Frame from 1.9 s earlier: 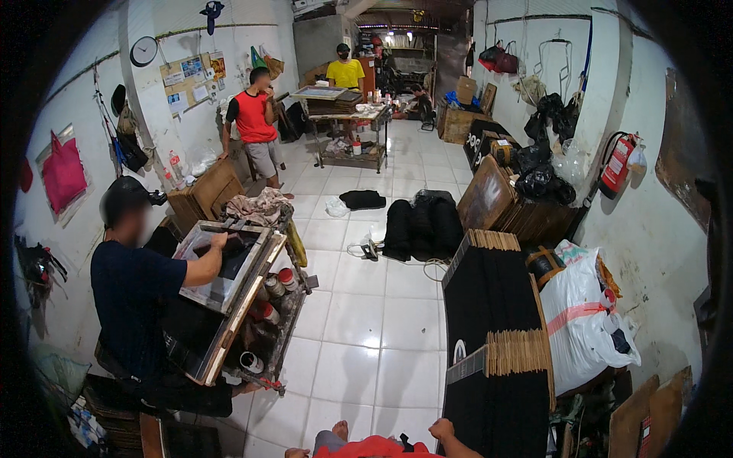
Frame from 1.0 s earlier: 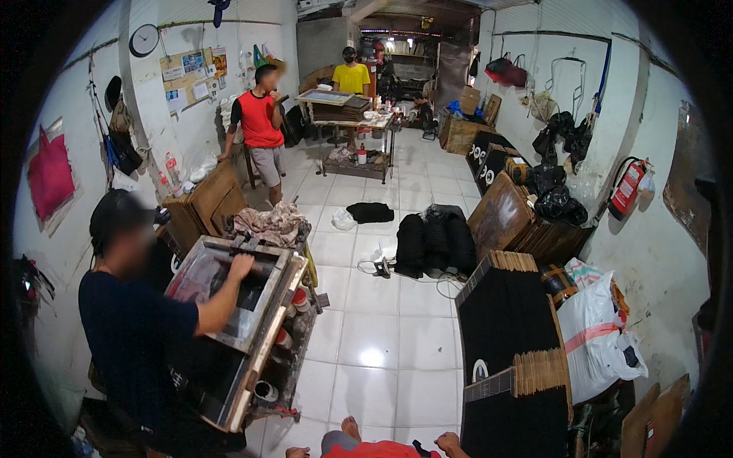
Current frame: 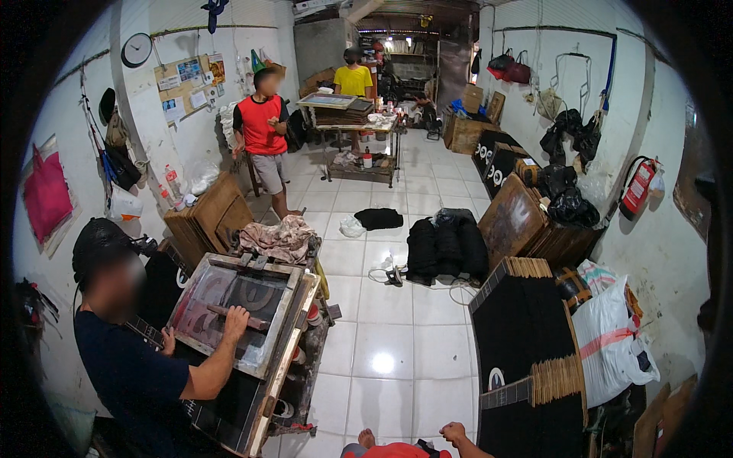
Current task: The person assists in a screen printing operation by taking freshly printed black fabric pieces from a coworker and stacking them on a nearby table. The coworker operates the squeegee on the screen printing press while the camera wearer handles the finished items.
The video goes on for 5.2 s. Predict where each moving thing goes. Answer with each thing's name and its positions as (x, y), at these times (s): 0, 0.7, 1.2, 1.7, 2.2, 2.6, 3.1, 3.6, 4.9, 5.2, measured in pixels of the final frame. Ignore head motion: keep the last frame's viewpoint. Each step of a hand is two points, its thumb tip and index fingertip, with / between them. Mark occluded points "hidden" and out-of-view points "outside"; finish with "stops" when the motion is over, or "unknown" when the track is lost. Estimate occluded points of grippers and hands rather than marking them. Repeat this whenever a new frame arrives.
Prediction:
board with printed black fabric: (229, 372) (229, 372) (229, 372) (229, 372) (230, 349) (233, 349) (359, 379) (473, 329) (468, 344) (462, 350)
left hand: outside outside outside outside (233, 457)/outside (225, 455)/(227, 456) (256, 427)/(246, 422) (381, 237)/(360, 233) (518, 360)/(512, 341) (490, 337)/(493, 320)
right hand: (440, 431)/(443, 430) (435, 431)/(438, 431) (435, 432)/(437, 433) (434, 427)/(435, 428) (296, 387)/(297, 384) (269, 360)/(267, 360) (429, 419)/(426, 408) (532, 443)/(534, 425) (528, 370)/(533, 354) (494, 355)/(498, 352)

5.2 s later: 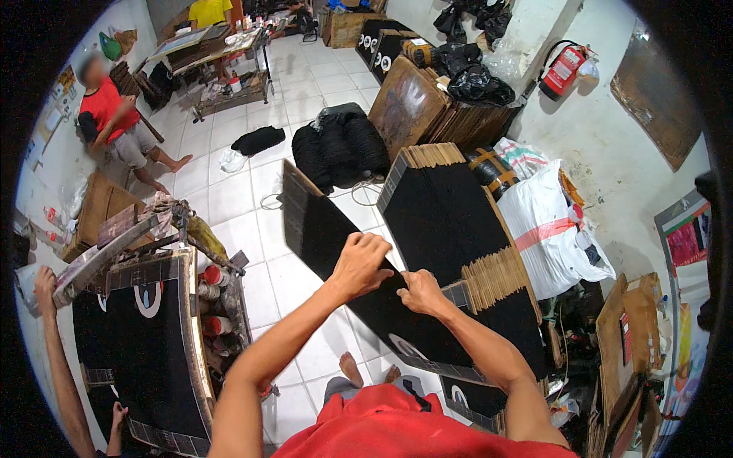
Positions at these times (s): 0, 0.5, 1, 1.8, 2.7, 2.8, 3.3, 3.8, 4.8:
board with printed black fabric: (364, 286) (410, 287) (418, 256) (417, 238) (409, 243) stops
board with printed black fabric: (137, 355) (137, 355) (137, 355) (137, 355) (137, 355) (137, 355) (137, 355) (137, 355) (143, 387)
left hand: (388, 275)/(385, 254) (324, 405)/(314, 402) (358, 395)/(355, 398) (358, 399)/(356, 403) (333, 361)/(331, 363) (324, 359)/(322, 360) (312, 414)/(312, 418) (328, 432)/(327, 433) outside
right hand: (403, 291)/(407, 284) (432, 279)/(432, 275) (435, 250)/(438, 245) (431, 229)/(434, 228) (417, 318)/(420, 312) (425, 347)/(430, 347) (429, 367)/(433, 364) (433, 369)/(438, 374) (268, 385)/(270, 381)

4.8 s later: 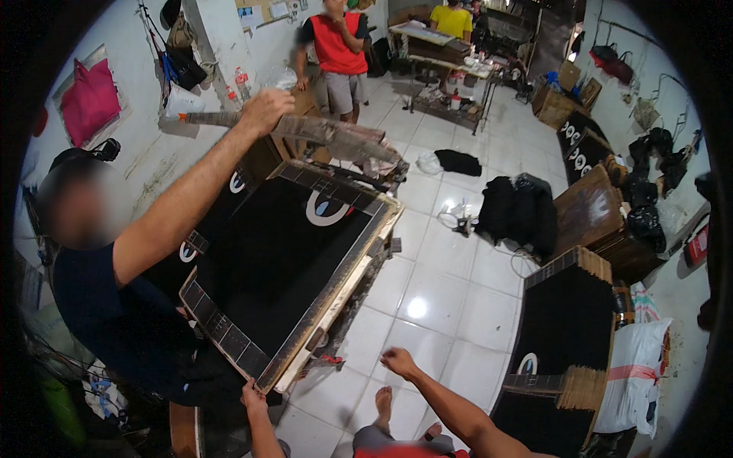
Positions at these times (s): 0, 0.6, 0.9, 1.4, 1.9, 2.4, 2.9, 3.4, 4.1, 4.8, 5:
board with printed black fabric: (286, 273) (300, 287) (411, 334) (555, 324) (584, 340) (521, 438) (494, 418) (501, 448) (510, 437) stops
left hand: (252, 380)/(253, 383) (234, 387)/(225, 389) (288, 377)/(272, 366) (518, 229)/(481, 184) (612, 268)/(595, 273) (551, 452)/(559, 437) (494, 437)/(507, 423) outside outside stops
right hand: (381, 360)/(383, 358) (357, 315)/(354, 304) (474, 401)/(475, 386) outside/(555, 456) outside outside outside outside outside stops

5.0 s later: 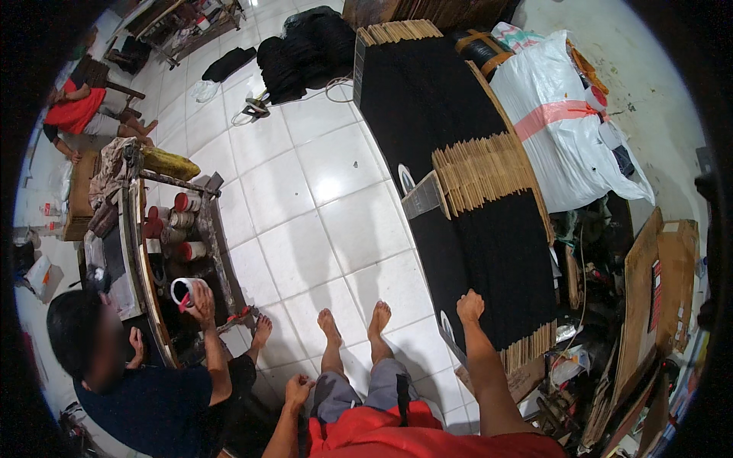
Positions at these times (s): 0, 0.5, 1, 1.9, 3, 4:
left hand: (313, 382)/(305, 379) (312, 380)/(305, 376) (300, 365)/(297, 363) (291, 354)/(289, 354) (300, 357)/(299, 362) (322, 374)/(318, 375)
right hand: (464, 298)/(468, 297) (464, 295)/(472, 292) (419, 372)/(424, 368) (459, 381)/(458, 383) (486, 372)/(482, 370) (472, 376)/(475, 376)

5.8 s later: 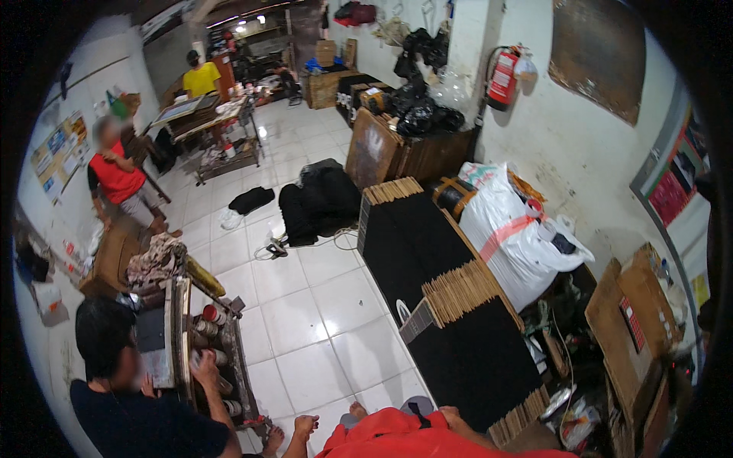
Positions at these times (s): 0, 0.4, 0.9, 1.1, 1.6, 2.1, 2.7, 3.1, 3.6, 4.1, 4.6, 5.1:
left hand: (319, 418)/(318, 420) (319, 414)/(318, 417) (341, 394)/(340, 396) (342, 396)/(342, 398) (350, 405)/(351, 408) (351, 405)/(351, 412) (348, 400)/(349, 410) (354, 405)/(353, 413) (353, 405)/(353, 412) (353, 407)/(352, 412) stops
right hand: (439, 410)/(436, 412) (441, 417)/(445, 419) (442, 379)/(443, 375) (445, 377)/(446, 376) (442, 366)/(442, 371) (439, 359)/(438, 359) (436, 360)/(435, 358) (438, 357)/(438, 359) (437, 359)/(436, 357) (435, 362)/(435, 359) (431, 361)/(429, 358) (426, 359)/(425, 357)

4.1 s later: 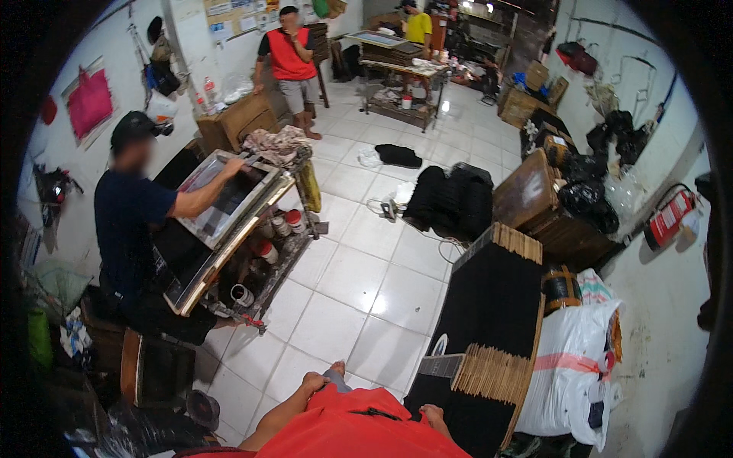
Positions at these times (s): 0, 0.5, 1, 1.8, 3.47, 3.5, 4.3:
board with printed black fabric: (206, 250) (206, 250) (206, 250) (206, 250) (268, 267) (277, 266) (384, 211)
left hand: (329, 381)/(324, 384) (327, 381)/(321, 384) (323, 380)/(318, 384) (294, 375)/(292, 379) (196, 273)/(194, 268) (203, 266)/(201, 261) (329, 104)/(317, 110)
right hand: (421, 409)/(422, 406) (419, 405)/(420, 402) (416, 401)/(417, 398) (407, 383)/(406, 379) (315, 325)/(317, 314) (322, 332)/(325, 320) (364, 371)/(368, 361)

